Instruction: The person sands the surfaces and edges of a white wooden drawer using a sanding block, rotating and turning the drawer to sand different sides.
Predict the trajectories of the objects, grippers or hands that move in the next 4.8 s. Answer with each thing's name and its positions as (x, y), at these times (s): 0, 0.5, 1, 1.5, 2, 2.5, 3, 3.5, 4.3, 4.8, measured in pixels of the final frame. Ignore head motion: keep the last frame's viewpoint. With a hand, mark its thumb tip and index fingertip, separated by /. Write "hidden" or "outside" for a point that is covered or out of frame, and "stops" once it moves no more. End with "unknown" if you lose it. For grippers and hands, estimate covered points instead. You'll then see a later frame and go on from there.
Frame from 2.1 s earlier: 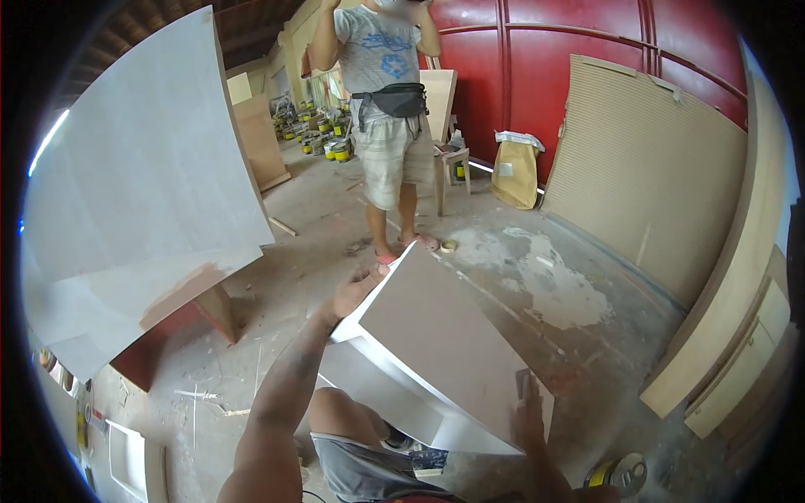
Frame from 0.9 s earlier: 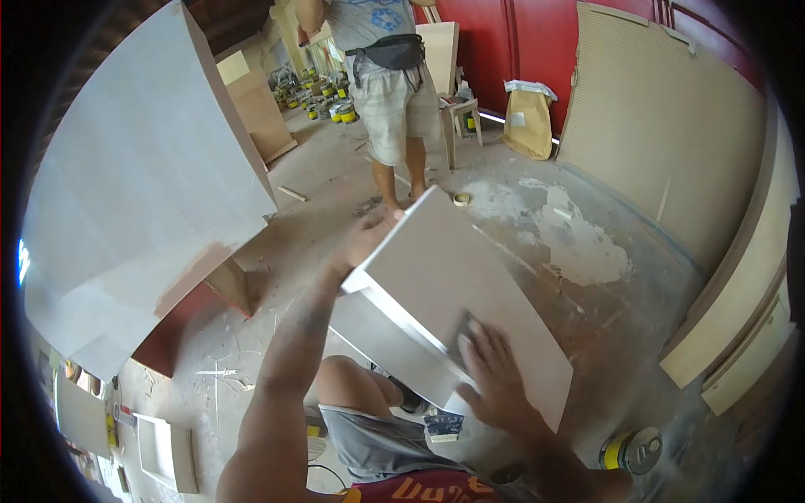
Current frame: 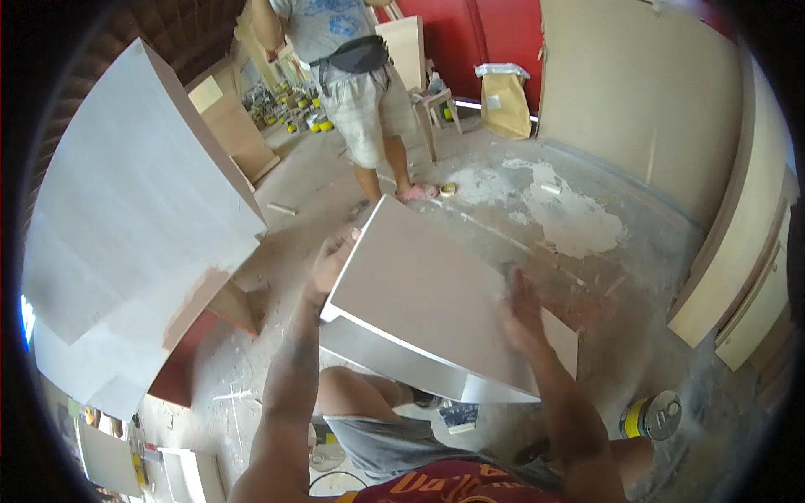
white wooden drawer: (434, 306) (458, 311) (467, 327) (446, 330) (435, 308) stops
dark gray sanding block: (514, 283) (575, 334) (549, 313) (573, 355) (563, 353) (563, 352) (563, 352) (560, 352) (564, 338) (563, 339)
left hand: (357, 232)/(368, 245) (363, 226)/(372, 236) (362, 226)/(371, 236) (347, 232)/(356, 242) (365, 218)/(378, 230) (380, 209)/(388, 222) (381, 214)/(386, 223) (370, 221)/(375, 231) stops
right hand: (485, 293)/(501, 259) (552, 336)/(564, 316) (531, 344)/(549, 310) (563, 360)/(578, 347) (559, 346)/(576, 328) (561, 343)/(576, 327) (559, 342)/(576, 325) stops

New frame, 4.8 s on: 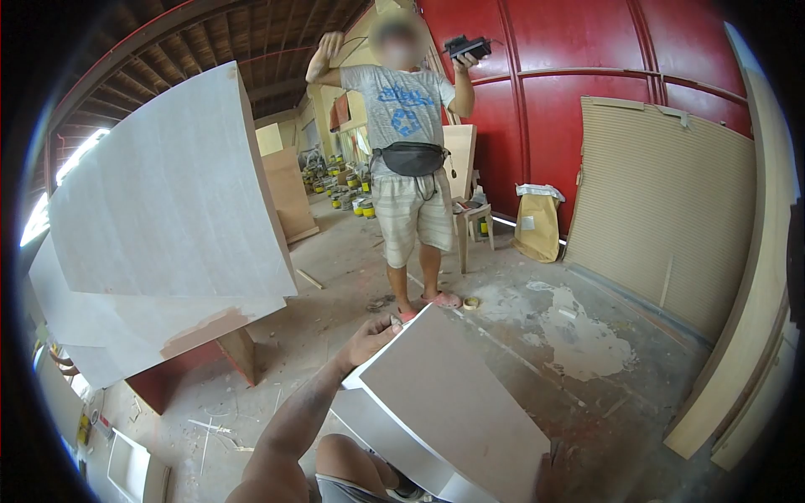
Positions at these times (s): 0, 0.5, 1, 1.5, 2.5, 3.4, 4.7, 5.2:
white wooden drawer: (443, 405) (437, 407) (435, 409) (436, 413) (433, 402) (441, 396) (462, 409) (458, 409)
dark gray sanding block: (553, 453) (551, 454) (550, 456) (550, 460) (418, 352) (434, 347) (485, 467) (470, 428)
left hand: (399, 327)/(402, 335) (392, 329)/(394, 340) (386, 333)/(389, 342) (388, 333)/(391, 342) (424, 310)/(432, 308) outside (401, 331)/(402, 325) (393, 329)/(397, 327)
right hand: (544, 457)/(562, 442) (542, 458)/(559, 441) (541, 459)/(559, 446) (545, 460)/(561, 448) (412, 392)/(422, 345) (432, 389)/(441, 345) (458, 497)/(492, 465) (454, 463)/(487, 434)

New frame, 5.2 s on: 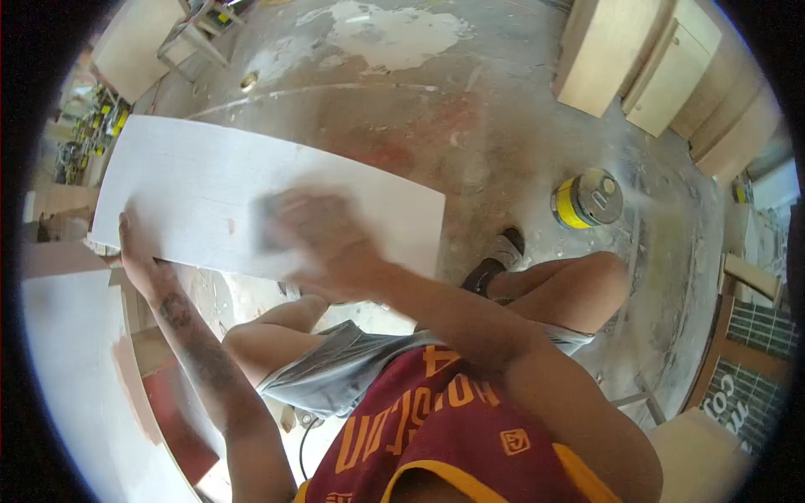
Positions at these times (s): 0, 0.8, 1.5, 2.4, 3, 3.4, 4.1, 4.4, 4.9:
white wooden drawer: (270, 201) (208, 234) (201, 238) (199, 255) (184, 270) (202, 266) (233, 221) (217, 242) (262, 203)
dark gray sanding block: (279, 221) (356, 278) (318, 264) (112, 137) (134, 221) (130, 169) (229, 216) (340, 283) (358, 279)
left hand: (127, 219)/(138, 206) (123, 248)/(131, 235) (131, 250)/(138, 234) (136, 227)/(151, 216) (122, 270)/(169, 227) (142, 214)/(160, 184) (161, 148)/(168, 138) (131, 196)/(143, 177) (162, 181)/(155, 177)
right hand: (306, 274)/(305, 208) (355, 314)/(345, 257) (323, 297)/(309, 242) (141, 176)/(118, 119) (164, 259)/(130, 213) (170, 213)/(137, 175) (254, 264)/(233, 205) (326, 299)/(315, 246) (369, 305)/(352, 268)

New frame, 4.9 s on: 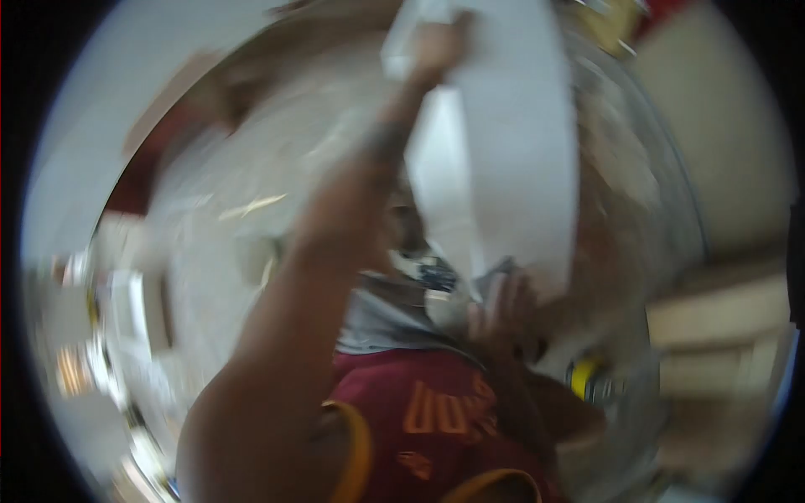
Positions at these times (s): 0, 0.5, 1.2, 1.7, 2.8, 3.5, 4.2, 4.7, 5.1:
white wooden drawer: (497, 151) (480, 158) (527, 176) (560, 187) (625, 244) (622, 241) (641, 234) (651, 237) (645, 231)
dark gray sanding block: (498, 282) (552, 243) (573, 271) (576, 307) (709, 157) (711, 187) (711, 231) (693, 117) (733, 208)
left hand: (471, 34)/(464, 21) (420, 26)/(426, 29) (506, 49)/(501, 49) (559, 252)/(555, 249) (592, 135)/(596, 135) (666, 259)/(662, 214) (662, 187)/(656, 173) (668, 246)/(671, 216) (679, 236)/(677, 198)
right hand: (478, 303)/(508, 273) (519, 257)/(559, 235) (568, 276)/(585, 262) (575, 302)/(578, 294) (695, 160)/(718, 179) (670, 113)/(665, 109) (705, 258)/(732, 215) (674, 182)/(691, 116) (717, 250)/(736, 195)

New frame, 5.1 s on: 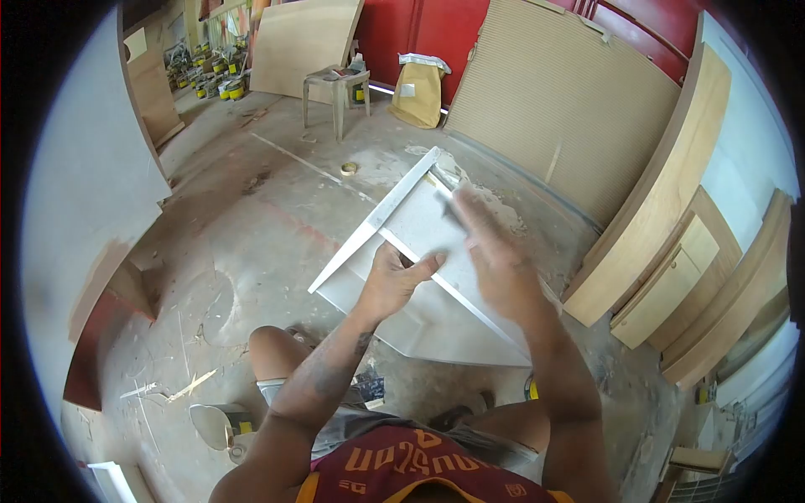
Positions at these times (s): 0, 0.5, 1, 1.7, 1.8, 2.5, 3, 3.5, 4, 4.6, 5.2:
white wooden drawer: (421, 270) (453, 276) (448, 275) (453, 272) (455, 272) (464, 277) (465, 273) (467, 274) (454, 275) (429, 275) (430, 259)
dark gray sanding block: (458, 211) (449, 266) (452, 260) (425, 247) (426, 245) (454, 268) (448, 261) (426, 267) (429, 259) (410, 230) (521, 299)
left hand: (442, 256)/(437, 234) (399, 162)/(397, 146) (430, 165)/(432, 142) (437, 168)/(448, 164) (440, 171)/(449, 167) (452, 189)/(459, 176) (451, 200)/(459, 177) (450, 192)/(456, 180) (444, 189)/(446, 180) (423, 184)/(426, 171) (409, 193)/(422, 168)
right hand: (467, 243)/(453, 203) (458, 300)/(452, 257) (453, 302)/(444, 264) (446, 294)/(427, 262) (441, 289)/(418, 259) (468, 302)/(444, 279) (456, 296)/(434, 272) (447, 301)/(422, 281) (443, 298)/(426, 274) (409, 304)/(409, 233) (512, 330)/(512, 292)

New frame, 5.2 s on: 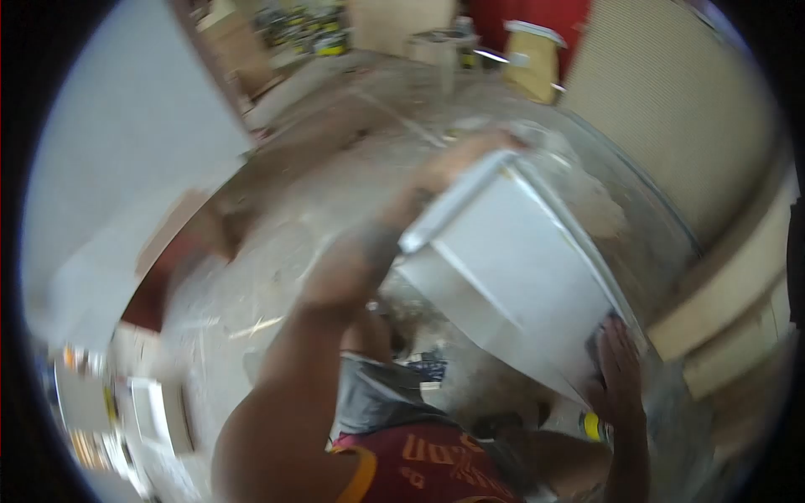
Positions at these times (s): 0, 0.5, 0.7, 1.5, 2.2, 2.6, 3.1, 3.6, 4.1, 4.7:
white wooden drawer: (516, 270) (541, 297) (534, 287) (547, 299) (542, 300) (539, 301) (537, 284) (514, 262) (475, 267) (467, 275)
dark gray sanding block: (606, 342) (543, 257) (617, 355) (610, 350) (598, 357) (605, 367) (634, 449) hidden hidden hidden
left hand: (505, 184)/(525, 154) (506, 145)/(523, 145) (498, 140)/(515, 145) (511, 144)/(526, 144) (524, 149)/(538, 153) (518, 150)/(535, 159) (502, 144)/(517, 147) (483, 146)/(492, 150) (475, 136)/(477, 142) (490, 136)/(488, 143)
right hand: (584, 377)/(599, 330) (535, 296)/(533, 260) (604, 380)/(610, 353) (556, 400)/(595, 342) (542, 422)/(588, 357) (576, 398)/(594, 368) (634, 451)/(638, 448) (566, 463)/(561, 468) (534, 469)/(532, 466) (530, 464)/(530, 464)

